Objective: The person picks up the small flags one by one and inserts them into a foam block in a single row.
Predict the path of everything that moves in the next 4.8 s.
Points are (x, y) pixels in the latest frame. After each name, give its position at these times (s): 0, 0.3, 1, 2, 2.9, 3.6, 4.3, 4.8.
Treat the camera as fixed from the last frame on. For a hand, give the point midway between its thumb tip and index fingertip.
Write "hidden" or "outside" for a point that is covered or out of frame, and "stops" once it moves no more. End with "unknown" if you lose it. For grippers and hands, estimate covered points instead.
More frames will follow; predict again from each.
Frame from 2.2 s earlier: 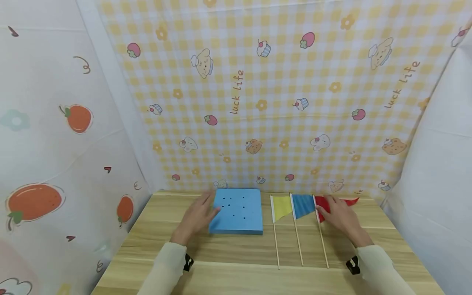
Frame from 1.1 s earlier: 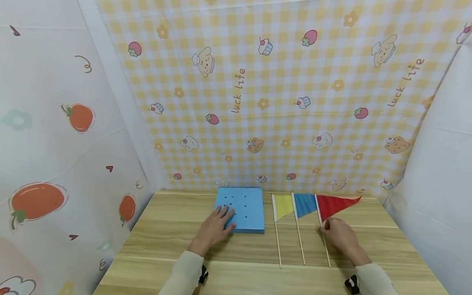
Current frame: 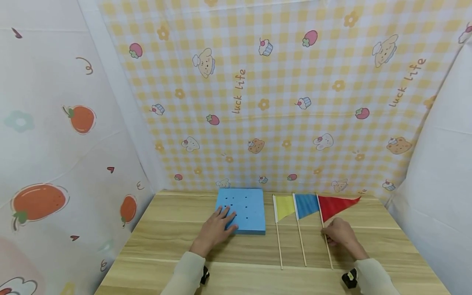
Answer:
red triangular flag on a stick: (329, 208) (329, 204) (327, 182) (311, 159) (290, 154) (273, 149) (259, 149) (250, 153)
right hand: (325, 237) (324, 233) (320, 213) (301, 188) (279, 178) (264, 174) (250, 172) (241, 176)

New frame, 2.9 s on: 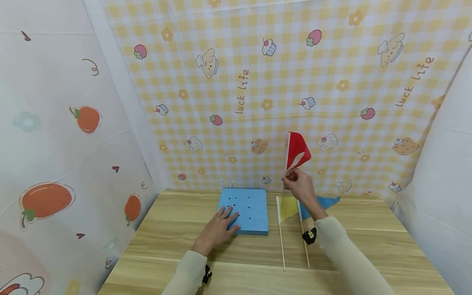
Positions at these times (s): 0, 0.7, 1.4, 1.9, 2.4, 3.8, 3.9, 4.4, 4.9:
red triangular flag on a stick: (294, 154) (276, 149) (262, 149) (254, 153) (254, 156) (253, 165) stops
right hand: (282, 179) (267, 174) (253, 173) (244, 176) (245, 178) (245, 181) (245, 182) (247, 183) (245, 179)

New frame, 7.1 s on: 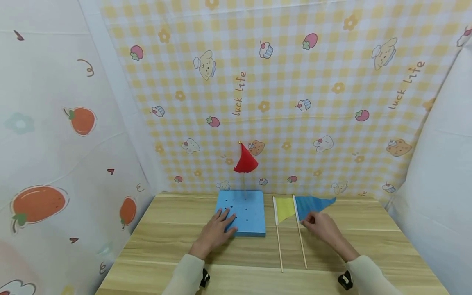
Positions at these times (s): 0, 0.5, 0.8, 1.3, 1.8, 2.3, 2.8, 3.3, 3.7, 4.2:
blue triangular flag on a stick: (304, 207) (305, 209) (305, 209) (307, 202) (301, 187) (302, 166) (292, 161) (281, 161) (262, 159) (252, 159)
right hand: (302, 226) (301, 243) (304, 244) (304, 239) (300, 224) (291, 211) (280, 204) (269, 196) (259, 192) (249, 188)

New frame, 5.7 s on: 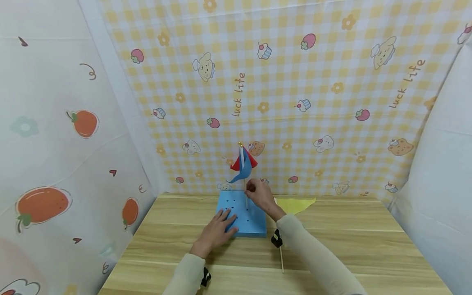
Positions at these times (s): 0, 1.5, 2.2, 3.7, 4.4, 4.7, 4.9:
right hand: (242, 191) (245, 197) (271, 198) (278, 239) (282, 241) stops

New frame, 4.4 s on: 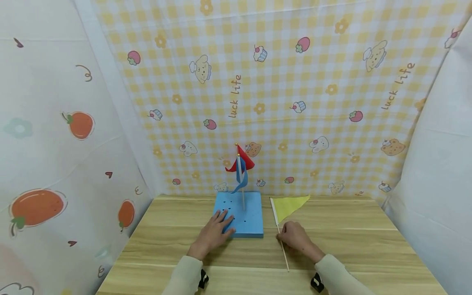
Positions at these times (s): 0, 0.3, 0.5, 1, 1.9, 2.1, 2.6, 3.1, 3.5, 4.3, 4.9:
yellow triangular flag on a stick: (283, 208) (284, 207) (283, 206) (278, 201) (277, 185) (280, 180) (276, 165) (265, 175) (256, 172) (248, 182) (247, 181)
right hand: (279, 241) (282, 241) (283, 241) (280, 232) (278, 221) (276, 217) (266, 208) (254, 203) (245, 201) (239, 204) (239, 206)

